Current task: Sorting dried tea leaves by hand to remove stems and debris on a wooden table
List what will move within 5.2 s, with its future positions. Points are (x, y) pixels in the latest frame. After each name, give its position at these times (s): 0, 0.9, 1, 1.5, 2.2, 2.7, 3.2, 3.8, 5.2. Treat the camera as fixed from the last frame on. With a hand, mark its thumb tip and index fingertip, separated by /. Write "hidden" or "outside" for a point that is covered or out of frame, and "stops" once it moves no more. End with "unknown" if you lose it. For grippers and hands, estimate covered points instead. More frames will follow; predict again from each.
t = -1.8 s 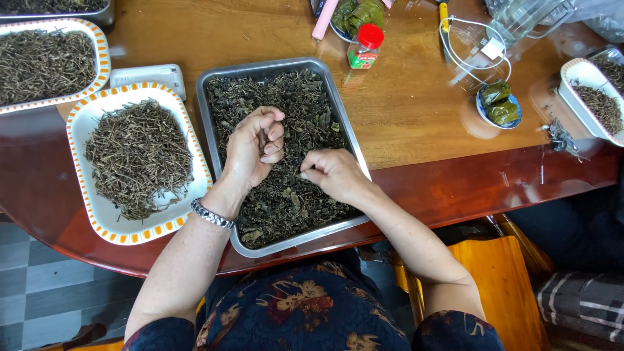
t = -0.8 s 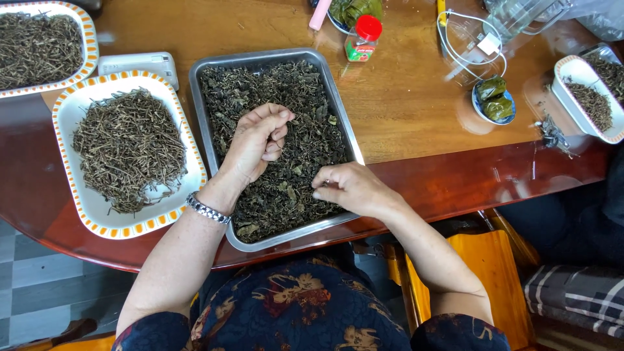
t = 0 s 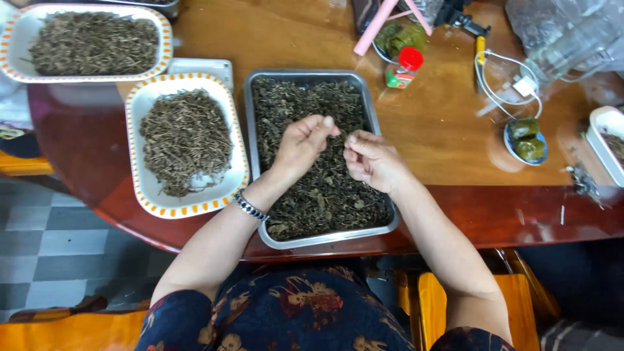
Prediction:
metal tray of dried tea leaves: (319, 158) (319, 158) (319, 158) (327, 162) (341, 172) (338, 168) stops
left hand: (330, 115)/(338, 128) (165, 104)/(179, 90) (177, 116)/(178, 92) (317, 165)/(303, 135) (342, 186)/(327, 152) (360, 158)/(366, 139) (329, 126)/(341, 117) (337, 131)/(345, 126) (342, 135)/(343, 125)
right hand: (346, 138)/(347, 144) (250, 64)/(217, 69) (282, 78)/(261, 67) (386, 150)/(386, 135) (395, 181)/(409, 156) (377, 153)/(371, 152) (349, 129)/(347, 123) (367, 153)/(364, 149) (363, 146)/(362, 152)

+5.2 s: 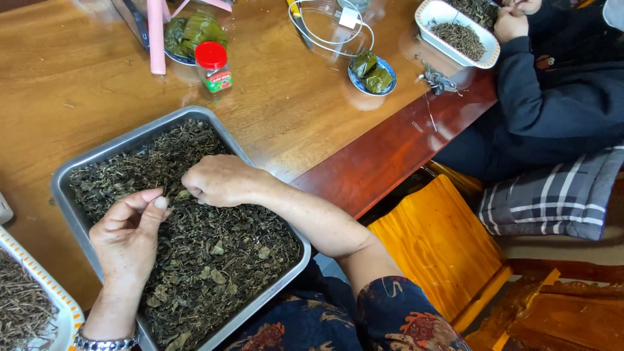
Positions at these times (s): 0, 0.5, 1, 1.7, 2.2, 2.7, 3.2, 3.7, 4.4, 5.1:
left hand: (164, 201)/(157, 191) (142, 203)/(139, 195) (149, 201)/(148, 194) (161, 203)/(160, 196) (182, 214)/(184, 207) (160, 199)/(165, 201) (149, 204)/(155, 200) (151, 205)/(155, 198) (181, 215)/(171, 199) (136, 202)/(134, 187)
right hand: (206, 190)/(207, 198) (188, 184)/(193, 183) (191, 209)/(191, 203) (171, 188)/(181, 188) (161, 204)/(169, 204) (204, 203)/(199, 198) (196, 197)/(198, 195) (198, 204)/(198, 201) (167, 206)/(172, 203) (234, 237)/(231, 206)

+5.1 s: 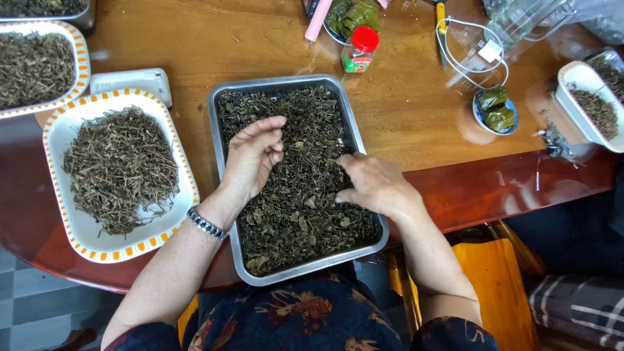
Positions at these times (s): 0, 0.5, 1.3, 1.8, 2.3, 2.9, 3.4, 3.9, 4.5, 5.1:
left hand: (280, 133)/(283, 121) (263, 120)/(268, 118) (263, 119)/(267, 117) (261, 118)/(267, 116) (258, 118)/(265, 116) (258, 119)/(265, 118) (252, 116)/(261, 119) (254, 118)/(261, 120) (258, 117)/(263, 119) (261, 117)/(269, 121)
right hand: (338, 198)/(342, 171) (310, 146)/(307, 123) (324, 213)/(321, 183) (262, 260)/(237, 252) (312, 193)/(300, 189) (304, 193)/(278, 190) (277, 267)/(272, 248) (338, 206)/(343, 190) (310, 204)/(302, 200) (289, 202)/(292, 204)

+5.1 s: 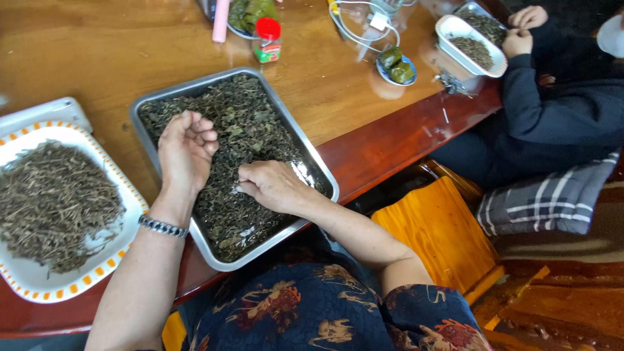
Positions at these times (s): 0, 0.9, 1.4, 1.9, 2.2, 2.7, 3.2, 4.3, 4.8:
left hand: (188, 114)/(197, 116) (223, 133)/(233, 130) (260, 159)/(258, 147) (259, 146)/(253, 141) (231, 126)/(226, 124) (233, 128)/(226, 124) (234, 127)/(229, 124) (233, 129)/(228, 126) (235, 126)/(225, 115)
right hand: (239, 184)/(243, 185) (281, 144)/(279, 147) (268, 140)/(270, 148) (267, 126)/(269, 134) (257, 94)/(254, 94) (260, 93)/(258, 97) (262, 97)/(255, 95) (248, 100)/(250, 104) (237, 107)/(233, 108)

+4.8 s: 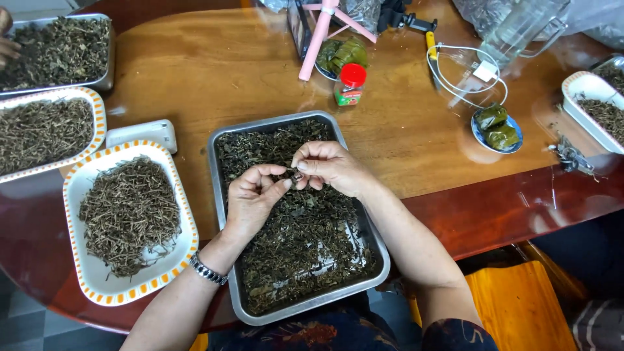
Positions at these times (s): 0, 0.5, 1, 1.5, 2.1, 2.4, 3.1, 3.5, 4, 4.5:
left hand: (291, 183)/(284, 170) (285, 172)/(284, 172) (255, 160)/(259, 165) (261, 162)/(262, 168) (265, 168)/(266, 167) (266, 169)/(266, 168) (283, 187)/(287, 182) (280, 184)/(284, 179) (295, 192)/(288, 181) (294, 184)/(295, 182)
right hand: (298, 165)/(293, 165) (299, 170)/(293, 170) (317, 175)/(316, 173) (310, 182)/(309, 178) (307, 179)/(305, 175) (297, 179)/(295, 178) (305, 161)/(304, 168) (308, 179)/(304, 178) (300, 168)/(300, 170) (293, 173)/(292, 173)

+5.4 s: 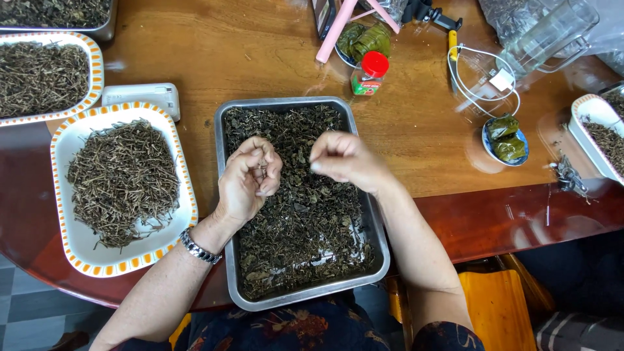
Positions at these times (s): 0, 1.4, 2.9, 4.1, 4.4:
left hand: (261, 151)/(269, 156) (278, 151)/(282, 159) (297, 157)/(295, 157) (286, 153)/(277, 162) (288, 150)/(277, 155)
right hand: (313, 163)/(313, 159) (320, 152)/(316, 148) (314, 150)/(313, 158) (330, 158)/(324, 156) (329, 171)/(323, 164)

